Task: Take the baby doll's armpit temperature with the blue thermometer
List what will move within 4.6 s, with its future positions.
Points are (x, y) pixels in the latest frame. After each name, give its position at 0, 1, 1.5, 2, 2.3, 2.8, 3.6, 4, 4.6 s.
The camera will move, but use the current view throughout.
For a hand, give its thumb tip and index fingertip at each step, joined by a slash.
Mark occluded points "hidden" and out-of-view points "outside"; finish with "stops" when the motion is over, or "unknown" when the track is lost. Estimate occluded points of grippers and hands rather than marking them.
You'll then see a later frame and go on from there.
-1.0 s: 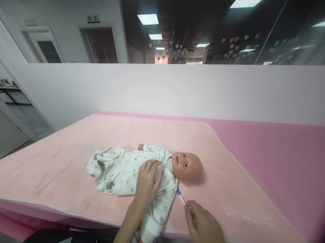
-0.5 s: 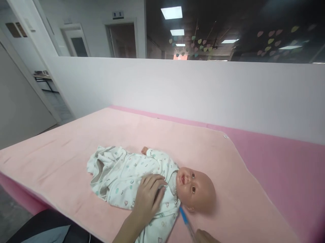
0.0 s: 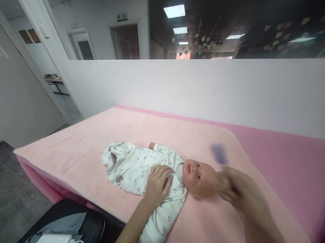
blue-capped glass thermometer: (221, 161) (205, 179) (231, 158) (192, 162) (208, 160) (215, 149) (193, 168) (204, 227) (193, 217)
right hand: (216, 177)/(215, 195) (204, 149)/(223, 171) (205, 144)/(229, 158) (198, 146)/(217, 160) (206, 142)/(229, 159) (201, 140)/(218, 155) (209, 150)/(221, 173) (221, 229)/(207, 221) (181, 194)/(180, 190)

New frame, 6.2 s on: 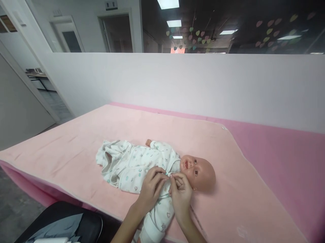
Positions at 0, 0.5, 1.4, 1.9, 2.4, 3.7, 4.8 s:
left hand: (163, 178)/(169, 177) (153, 176)/(157, 168) (149, 178)/(154, 179) (150, 170)/(152, 167) (153, 173)/(154, 169) (151, 171)/(149, 168) (150, 174)/(148, 165)
right hand: (171, 175)/(172, 177) (170, 176)/(170, 176) (161, 184)/(156, 186) (160, 184)/(153, 175) stops

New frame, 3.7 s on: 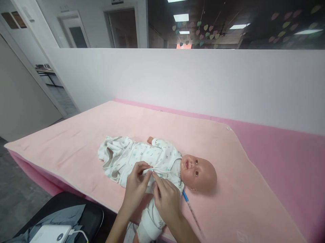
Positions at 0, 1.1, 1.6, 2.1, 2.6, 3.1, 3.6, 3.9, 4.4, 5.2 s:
blue-capped glass thermometer: (192, 211) (192, 211) (192, 211) (192, 211) (192, 211) (192, 211) (192, 211) (194, 220) (169, 180) hidden
doll's white patterned onesie: (142, 163) (141, 164) (142, 165) (144, 166) (143, 167) (143, 169) (143, 168) (142, 168) (141, 169) (138, 170)
left hand: (151, 169)/(148, 166) (150, 172)/(148, 163) (153, 176)/(156, 173) (139, 172)/(143, 171) (142, 172)/(146, 166) (130, 167)/(137, 160) (173, 173)/(174, 164) (161, 157)/(163, 160) (156, 155)/(160, 152) (162, 162)/(166, 163)
right hand: (159, 184)/(153, 171) (159, 183)/(152, 173) (159, 183)/(158, 170) (161, 184)/(158, 183) (161, 184)/(157, 182) (175, 201)/(172, 191) (195, 203)/(194, 196) (187, 187)/(185, 189) (182, 169)/(180, 175) (176, 155)/(170, 153)

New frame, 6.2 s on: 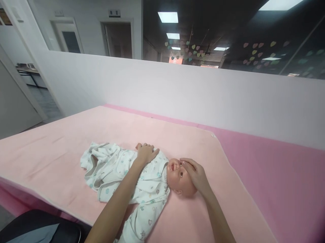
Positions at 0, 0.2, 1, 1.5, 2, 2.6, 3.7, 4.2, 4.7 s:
right hand: (183, 161)/(180, 160) (188, 160)/(183, 161) (190, 162)/(185, 163) (190, 161)/(185, 162) (190, 161)/(185, 162) (193, 161)/(187, 161) (197, 163)/(190, 161) (192, 164)/(185, 162) (192, 163)/(185, 162)

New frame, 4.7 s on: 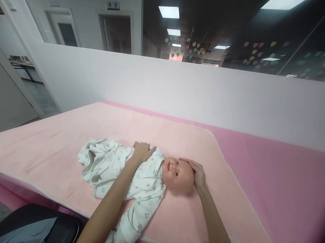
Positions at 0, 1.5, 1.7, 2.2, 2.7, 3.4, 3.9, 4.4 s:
blue-capped glass thermometer: hidden hidden hidden hidden (163, 153) (147, 150) (134, 171) (183, 231)
left hand: (156, 146)/(149, 151) (145, 151)/(146, 155) (146, 151)/(147, 154) (147, 152)/(146, 156) (148, 154)/(149, 151) (132, 152)/(136, 157) (111, 170)/(116, 162) outside/(135, 224)
right hand: (189, 160)/(182, 158) (153, 160)/(153, 162) (154, 155)/(155, 153) (160, 153)/(159, 160) (171, 150)/(168, 157) (162, 146)/(162, 144) (156, 177)/(154, 174) outside

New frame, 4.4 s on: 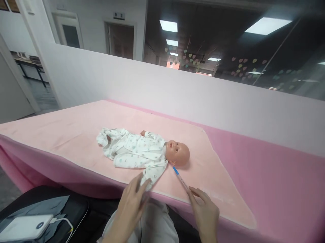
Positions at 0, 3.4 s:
left hand: (143, 194)/(149, 178) (160, 145)/(160, 134)
right hand: (189, 188)/(188, 189) (168, 163)/(163, 156)

